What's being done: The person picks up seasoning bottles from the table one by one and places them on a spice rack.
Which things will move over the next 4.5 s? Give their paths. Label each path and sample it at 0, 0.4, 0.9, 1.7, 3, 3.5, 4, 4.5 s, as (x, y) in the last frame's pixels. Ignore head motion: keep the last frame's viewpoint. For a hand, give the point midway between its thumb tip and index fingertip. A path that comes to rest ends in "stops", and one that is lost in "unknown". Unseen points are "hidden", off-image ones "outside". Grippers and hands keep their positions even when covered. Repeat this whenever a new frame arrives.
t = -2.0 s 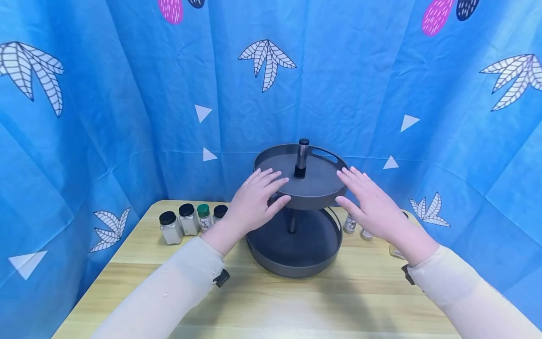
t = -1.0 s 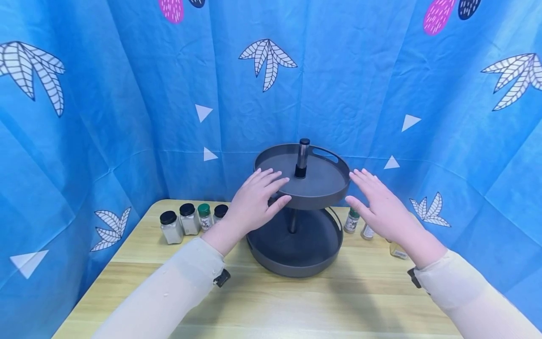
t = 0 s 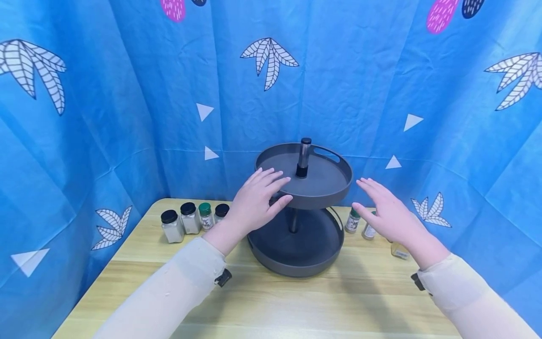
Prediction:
right hand: (352, 194) (352, 196) (352, 200) (350, 204) stops

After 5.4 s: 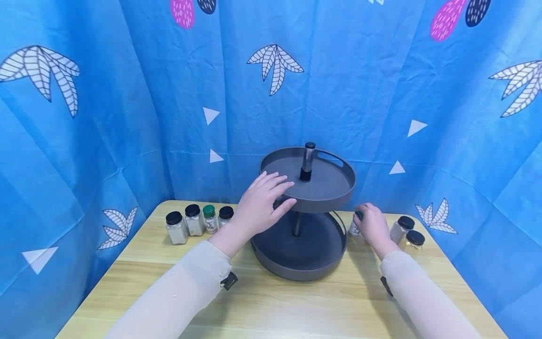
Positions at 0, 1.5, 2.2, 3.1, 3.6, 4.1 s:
green-capped spice bottle with white printed label: (356, 224) (355, 224) (355, 224) (357, 213) (359, 205) (363, 196)
right hand: (353, 213) (352, 215) (352, 213) (355, 199) (357, 189) (361, 180)

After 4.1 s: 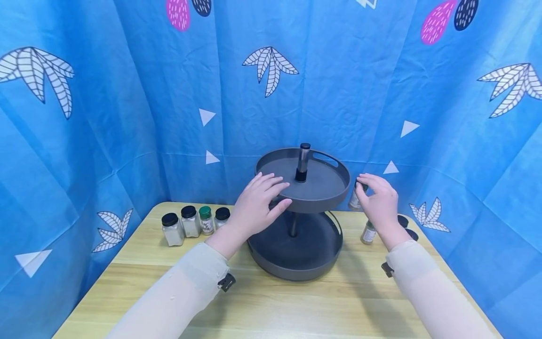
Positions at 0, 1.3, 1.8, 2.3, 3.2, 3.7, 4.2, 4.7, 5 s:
green-capped spice bottle with white printed label: (357, 196) (362, 168) (361, 160) (353, 156) (342, 158) (339, 163) stops
right hand: (355, 180) (363, 148) (362, 139) (354, 136) (341, 139) (338, 144) (337, 146) stops

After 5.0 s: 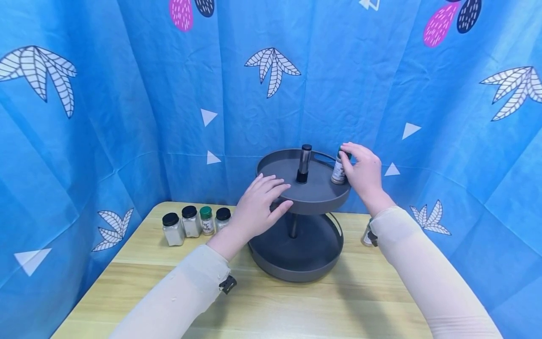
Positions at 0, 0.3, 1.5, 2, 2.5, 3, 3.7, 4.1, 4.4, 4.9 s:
right hand: (337, 148) (338, 148) (338, 147) (340, 149) (344, 152) (347, 156) (352, 164) (353, 168) (356, 173) (360, 181)

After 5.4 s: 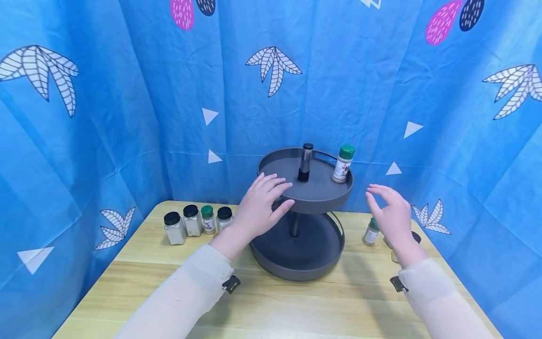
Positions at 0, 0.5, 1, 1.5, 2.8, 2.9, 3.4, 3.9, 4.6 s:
right hand: (365, 191) (368, 199) (369, 208) (371, 212) (371, 219) stops

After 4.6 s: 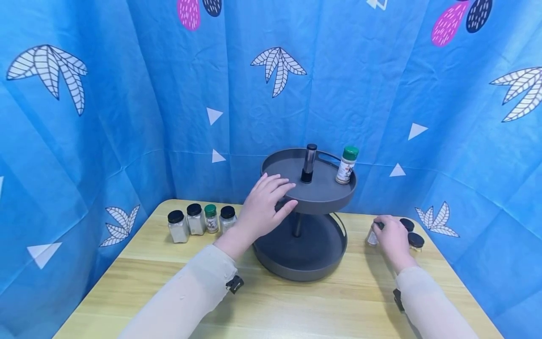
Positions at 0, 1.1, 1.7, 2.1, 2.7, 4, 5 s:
green-capped bottle of beige powder: (373, 234) (375, 235) (377, 233) (379, 230) (379, 224) (372, 207) (373, 187)
right hand: (373, 223) (372, 224) (374, 221) (376, 217) (378, 210) (373, 190) (375, 168)

